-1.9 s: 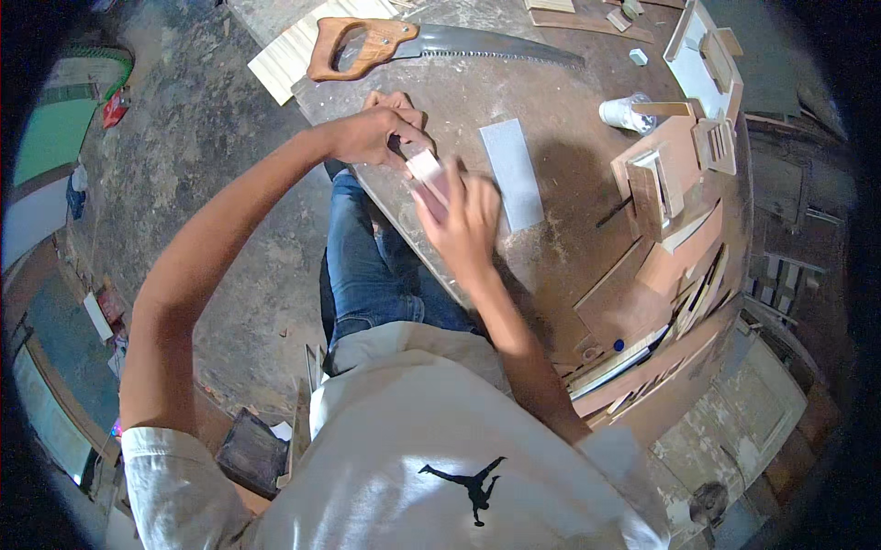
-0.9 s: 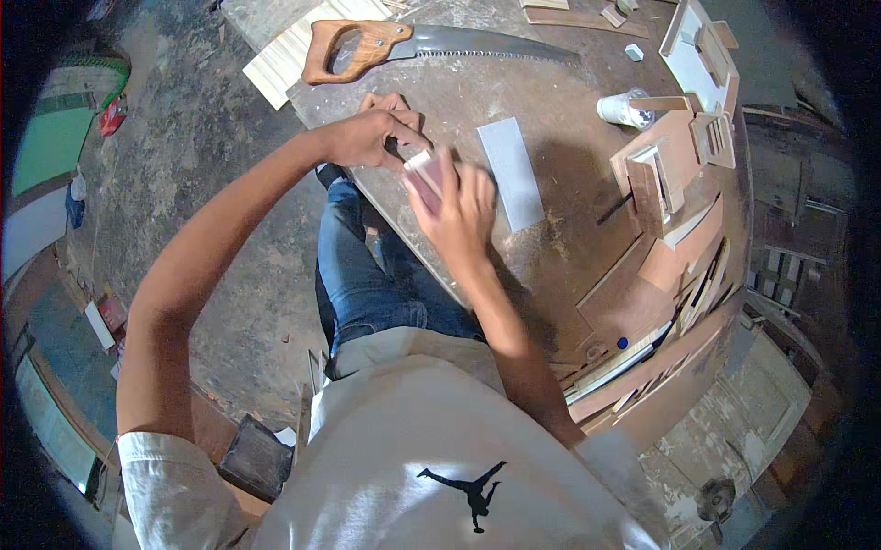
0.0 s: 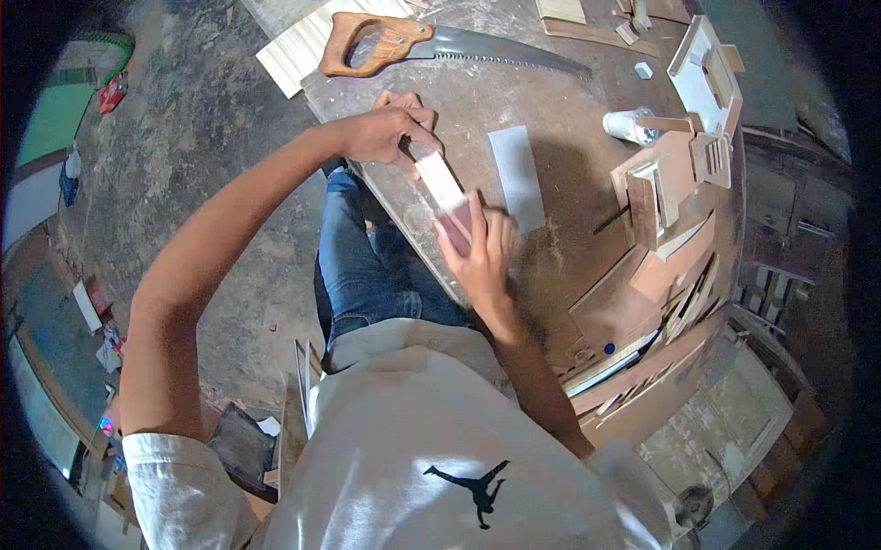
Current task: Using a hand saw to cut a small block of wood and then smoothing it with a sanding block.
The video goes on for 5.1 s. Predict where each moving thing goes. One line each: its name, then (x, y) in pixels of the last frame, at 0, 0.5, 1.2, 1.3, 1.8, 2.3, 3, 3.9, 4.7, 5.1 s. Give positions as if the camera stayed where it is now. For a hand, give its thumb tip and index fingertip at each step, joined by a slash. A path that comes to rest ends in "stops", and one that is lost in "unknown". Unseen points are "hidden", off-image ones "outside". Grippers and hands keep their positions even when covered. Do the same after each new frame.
small pale wood block: (440, 183) (432, 171) (435, 184) (430, 167) (436, 186) hidden hidden hidden hidden (425, 162)
maroon sanding block: (465, 231) (445, 193) (458, 229) (443, 192) (462, 232) (433, 175) (438, 176) (439, 171) (436, 174) (440, 182)
right hand: (440, 226)/(474, 191) (425, 199)/(455, 159) (434, 232)/(468, 197) (420, 195)/(456, 158) (436, 235)/(470, 197) (419, 192)/(452, 152) (415, 187)/(449, 147) (417, 182)/(453, 140) (424, 208)/(460, 174) (420, 198)/(457, 161)

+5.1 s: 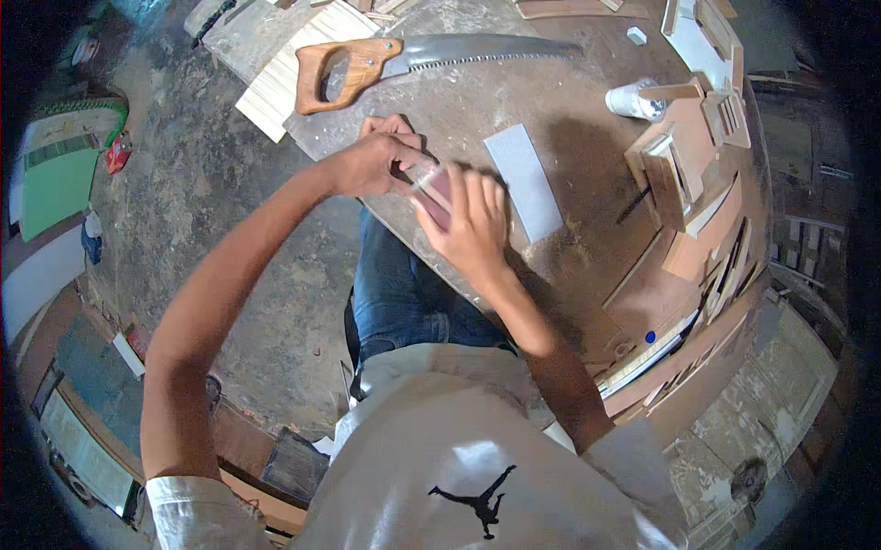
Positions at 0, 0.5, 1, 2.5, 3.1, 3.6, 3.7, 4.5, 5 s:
small pale wood block: (425, 180) (440, 200) (433, 197) (443, 175) (470, 213) (410, 190) (406, 181) (414, 176) (443, 197)
maroon sanding block: (443, 199) (471, 238) (456, 230) (542, 262) (548, 266) (545, 267) (543, 269) (529, 283) (530, 295)
left hand: (404, 200)/(434, 170) (406, 198)/(436, 166) (404, 199)/(431, 169) (417, 186)/(414, 169) (434, 238)/(431, 189) (391, 213)/(380, 177) (387, 205)/(369, 170) (371, 188)/(367, 167) (402, 201)/(398, 183)
right hand: (427, 218)/(456, 175) (436, 231)/(464, 189) (431, 232)/(460, 186) (554, 244)/(544, 230) (560, 250)/(548, 236) (558, 250)/(547, 237) (559, 249)/(548, 235) (538, 267)/(524, 237) (532, 292)/(530, 237)

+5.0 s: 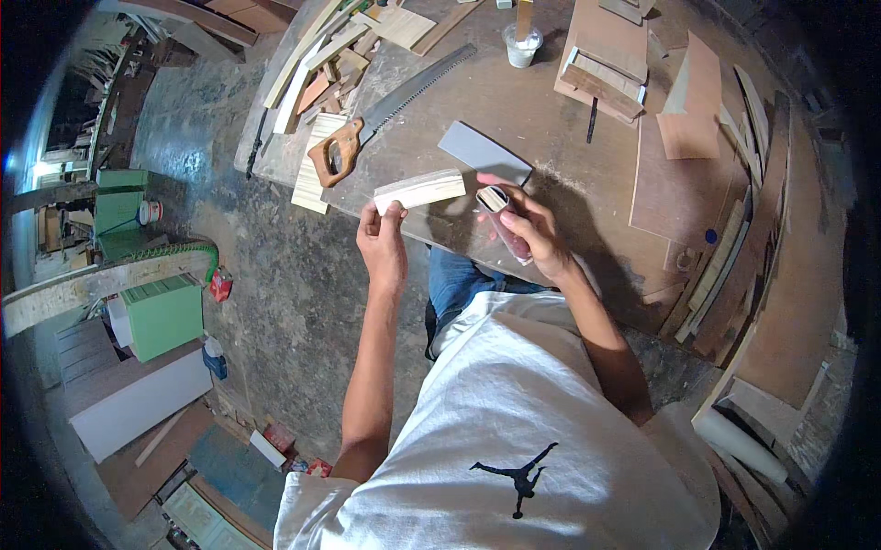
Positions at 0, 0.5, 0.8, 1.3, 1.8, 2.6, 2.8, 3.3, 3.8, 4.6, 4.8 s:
small pale wood block: (420, 191) (449, 198) (443, 197) (444, 198) (433, 196) (438, 197) (437, 198) (438, 199) (434, 197) (426, 197) (436, 199)
maroon sanding block: (505, 224) (524, 231) (524, 227) (496, 211) (457, 198) (461, 200) (462, 200) (459, 203) (448, 198) (440, 200) (457, 205)
left hand: (391, 203)/(389, 196) (428, 213)/(417, 185) (417, 216)/(417, 185) (422, 216)/(421, 186) (425, 215)/(425, 188) stops
right hand: (498, 217)/(482, 183) (516, 219)/(501, 197) (519, 205)/(505, 206) (477, 199)/(478, 195) (443, 214)/(449, 175) (448, 220)/(447, 169) (449, 220)/(449, 172) (446, 218)/(446, 178) (436, 213)/(433, 176) (433, 218)/(432, 179) (443, 220)/(442, 182)

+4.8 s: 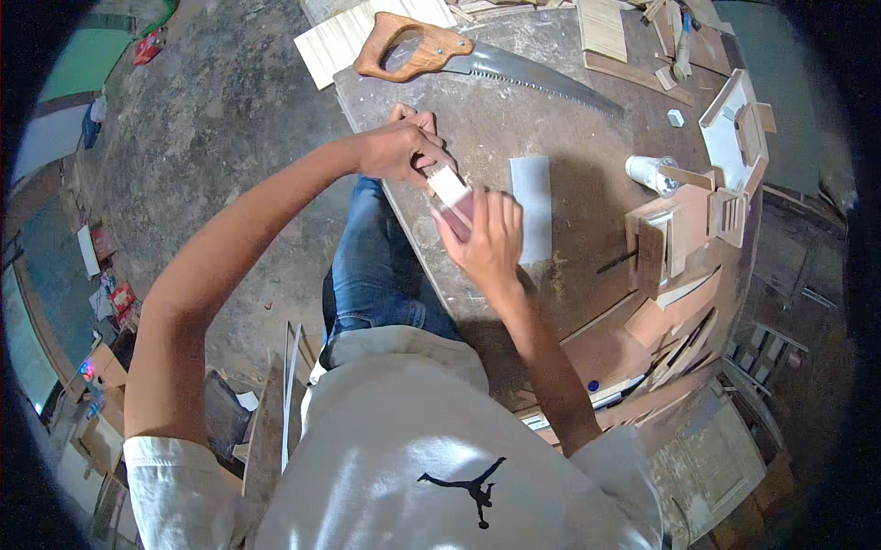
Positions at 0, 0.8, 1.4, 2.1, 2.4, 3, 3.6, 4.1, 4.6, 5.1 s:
maroon sanding block: (467, 220) (478, 235) (473, 231) (483, 251) (476, 241) (471, 227) (453, 200) (485, 245) (454, 204) (468, 217)
right hand: (438, 217)/(475, 187) (450, 229)/(484, 198) (447, 230)/(485, 199) (451, 240)/(486, 210) (445, 233)/(480, 200) (447, 230)/(482, 195) (433, 215)/(471, 177) (448, 235)/(484, 200) (433, 214)/(471, 178) (435, 218)/(473, 183)

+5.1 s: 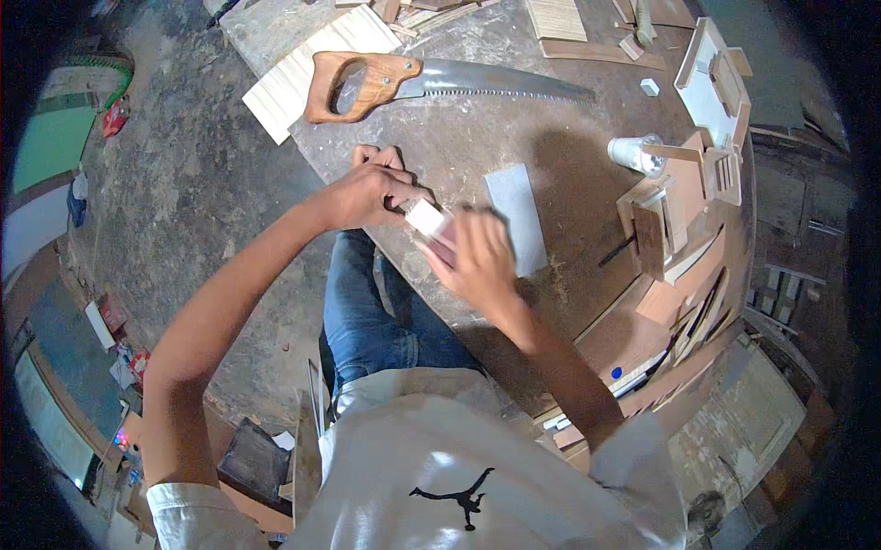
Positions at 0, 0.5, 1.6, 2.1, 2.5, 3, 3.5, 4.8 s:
maroon sanding block: (454, 242) (462, 258) (443, 229) (471, 270) (441, 232) (474, 269) (450, 240) (472, 272)
right hand: (422, 249)/(452, 207) (433, 263)/(464, 223) (419, 243)/(451, 197) (437, 265)/(470, 224) (422, 240)/(454, 197) (438, 263)/(466, 220) (426, 252)/(457, 207) (431, 265)/(461, 223)

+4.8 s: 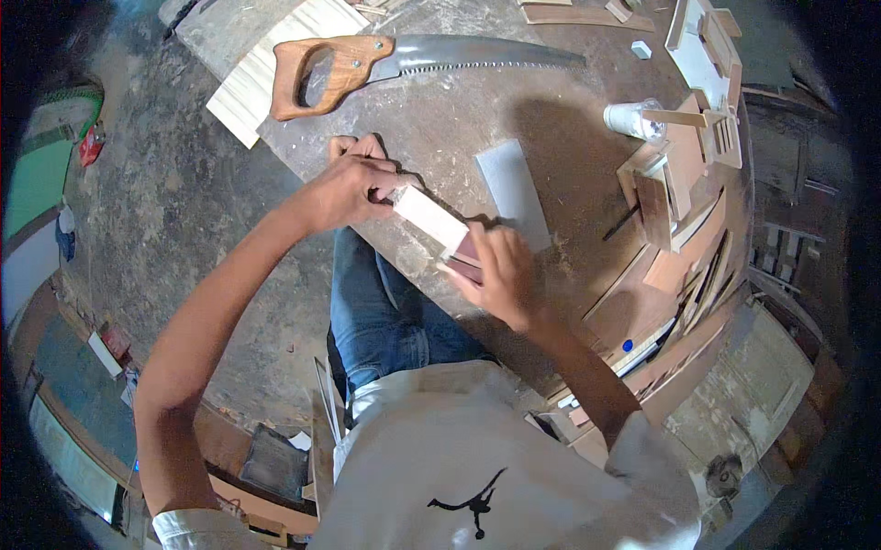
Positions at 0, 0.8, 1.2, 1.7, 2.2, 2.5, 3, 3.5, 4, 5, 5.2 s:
small pale wood block: (431, 219) (431, 215) (411, 197) (426, 209) (418, 174) (396, 132) (402, 145) (418, 153) (415, 204) (477, 309) (461, 313)
maroon sanding block: (474, 260) (472, 249) (430, 217) (457, 242) (578, 282) (538, 300) (542, 297) (533, 295) (526, 294) (466, 398) (497, 331)
left hand: (390, 216)/(417, 185) (399, 223)/(425, 192) (394, 219)/(424, 186) (396, 217)/(407, 192) (369, 189)/(381, 144) (378, 160)/(378, 93) (401, 160)/(380, 108) (401, 170)/(382, 120) (365, 214)/(358, 182) (441, 339)/(444, 319) (433, 341)/(425, 320)
right hand: (428, 256)/(458, 208) (430, 249)/(457, 198) (418, 249)/(449, 201) (416, 239)/(446, 196) (559, 271)/(589, 254) (523, 294)/(549, 279) (524, 295)/(553, 276) (520, 293)/(540, 273) (515, 292)/(525, 272) (436, 415)/(469, 331) (467, 341)/(529, 254)

